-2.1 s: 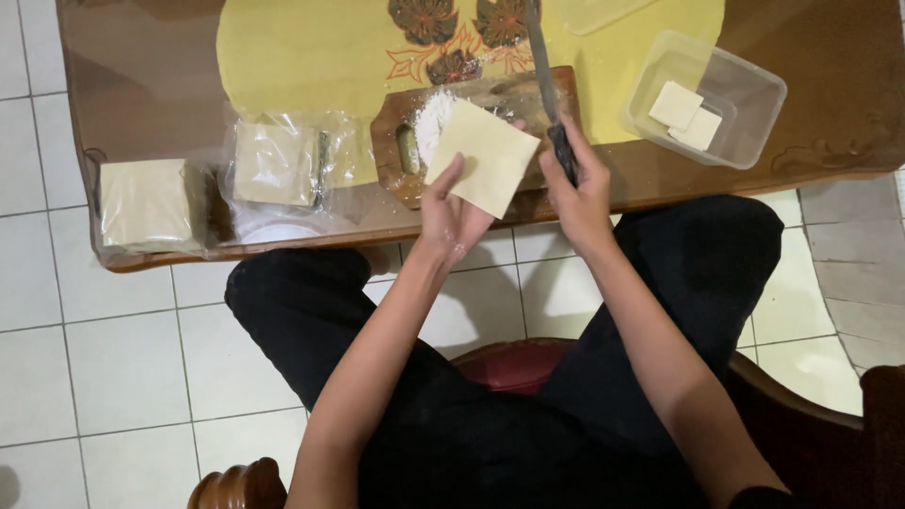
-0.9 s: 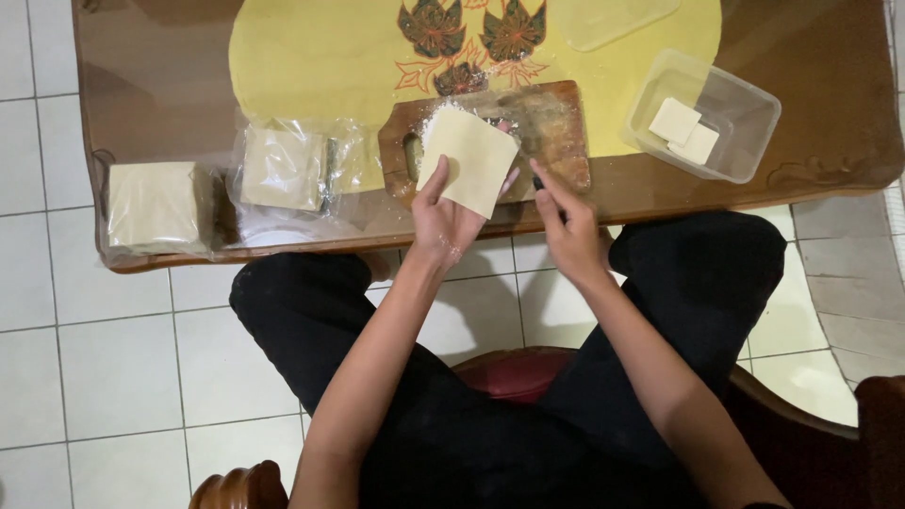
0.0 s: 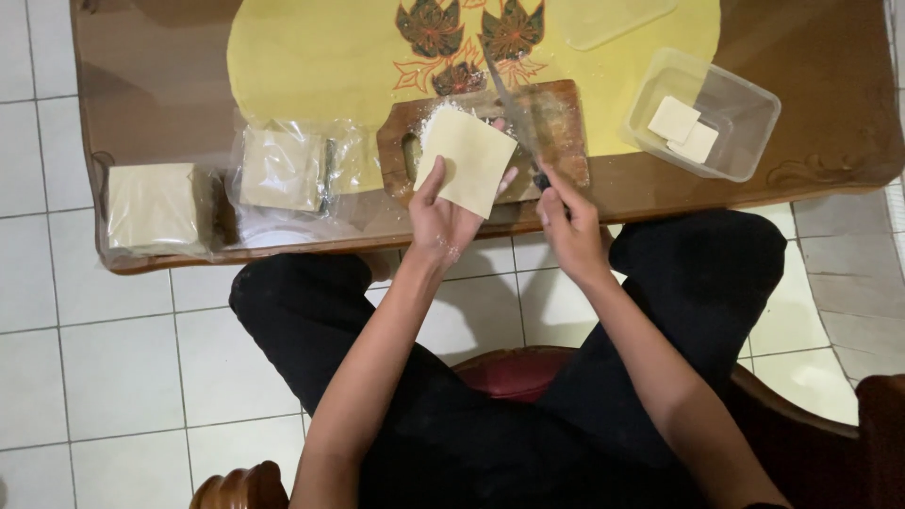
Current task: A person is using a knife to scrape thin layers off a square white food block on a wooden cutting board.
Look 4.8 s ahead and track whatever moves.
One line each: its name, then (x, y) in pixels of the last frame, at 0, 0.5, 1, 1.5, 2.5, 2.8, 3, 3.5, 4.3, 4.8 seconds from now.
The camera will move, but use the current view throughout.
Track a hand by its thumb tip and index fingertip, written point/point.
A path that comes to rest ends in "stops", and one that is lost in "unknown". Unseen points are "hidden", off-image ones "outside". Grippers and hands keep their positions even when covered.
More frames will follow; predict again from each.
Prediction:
black-handled knife: (519, 127) (515, 131) (514, 130) (541, 105) (516, 145) (497, 146) (472, 178) (474, 172) (481, 169) (507, 139)
left hand: (440, 145)/(471, 122) (442, 142)/(471, 123) (444, 146)/(469, 128) (465, 149)/(498, 136) (447, 141)/(478, 130) (422, 142)/(461, 126) (428, 143)/(466, 128) (430, 143)/(471, 128) (438, 144)/(484, 131) (437, 143)/(479, 130)
right hand: (550, 190)/(537, 163) (549, 193)/(537, 166) (548, 190)/(537, 164) (512, 186)/(551, 141) (543, 202)/(536, 171) (527, 197)/(516, 167) (505, 220)/(489, 193) (502, 209)/(486, 183) (503, 208)/(491, 182) (529, 179)/(518, 150)

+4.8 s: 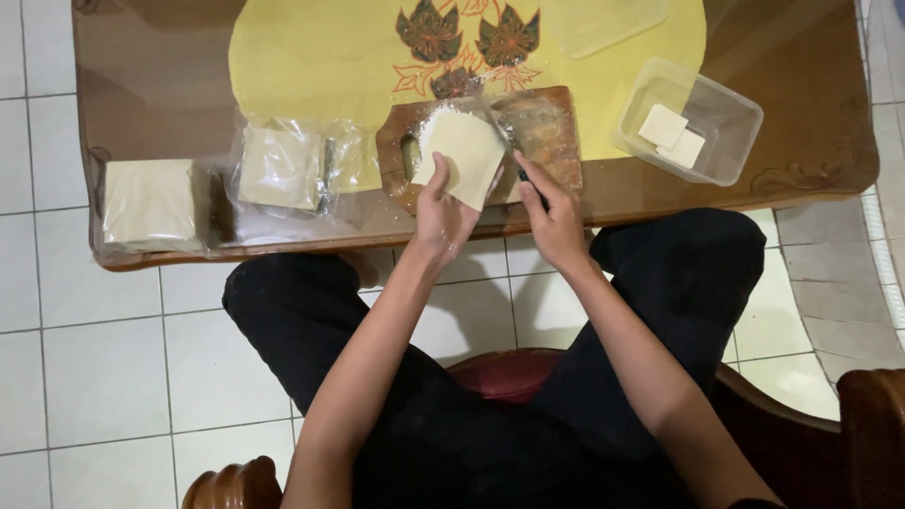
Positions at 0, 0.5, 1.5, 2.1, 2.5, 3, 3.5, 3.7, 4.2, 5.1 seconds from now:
square pale dough sheet: (461, 156) (463, 155) (468, 155) (468, 158) (477, 160) (493, 167) (505, 192) (499, 189) (445, 153) (450, 153)
black-handled knife: (503, 140) (521, 133) (503, 151) (520, 130) (544, 122) (548, 110) (565, 103) (564, 105) (464, 175) (469, 177)
left hand: (435, 144)/(476, 132) (430, 140)/(472, 130) (465, 155)/(485, 143) (469, 148)/(491, 129) (475, 156)/(490, 138) (496, 178)/(503, 161) (493, 179)/(511, 168) (496, 174)/(501, 171) (440, 164)/(448, 140) (443, 149)/(456, 126)
right hand: (525, 180)/(514, 152) (537, 177)/(528, 149) (522, 188)/(511, 157) (546, 182)/(539, 154) (564, 169)/(556, 142) (522, 184)/(552, 141) (541, 175)/(572, 123) (549, 164)/(574, 119) (509, 220)/(492, 197) (505, 216)/(487, 190)

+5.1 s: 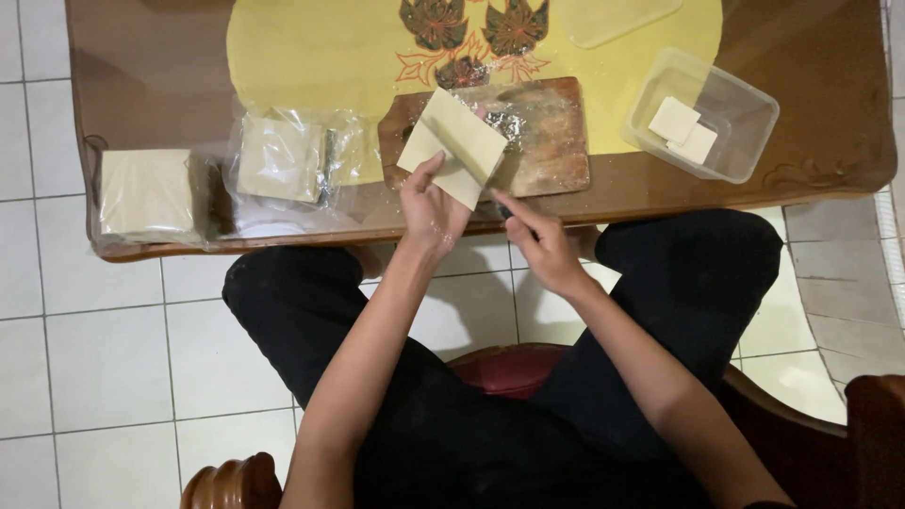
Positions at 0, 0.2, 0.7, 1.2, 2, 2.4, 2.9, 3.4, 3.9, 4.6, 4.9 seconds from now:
black-handled knife: (472, 173) (471, 175) (528, 136) (495, 160) (518, 139) (504, 150) (504, 149) (498, 146) (518, 122) (505, 142) (509, 144)
left hand: (445, 144)/(460, 119) (443, 132)/(466, 112) (430, 131)/(474, 123) (436, 131)/(474, 117) (443, 141)/(466, 131) (453, 149)/(466, 140) (462, 159)/(463, 144) (460, 152)/(463, 140) (464, 149)/(470, 136) (456, 148)/(460, 134) (453, 145)/(463, 135)
right hand: (508, 214)/(490, 186) (505, 217)/(489, 192) (549, 177)/(537, 148) (524, 205)/(509, 182) (549, 190)/(537, 164) (525, 187)/(514, 161) (528, 190)/(518, 159) (526, 191)/(518, 164) (548, 176)/(538, 148) (536, 188)/(524, 160) (540, 192)/(526, 167)

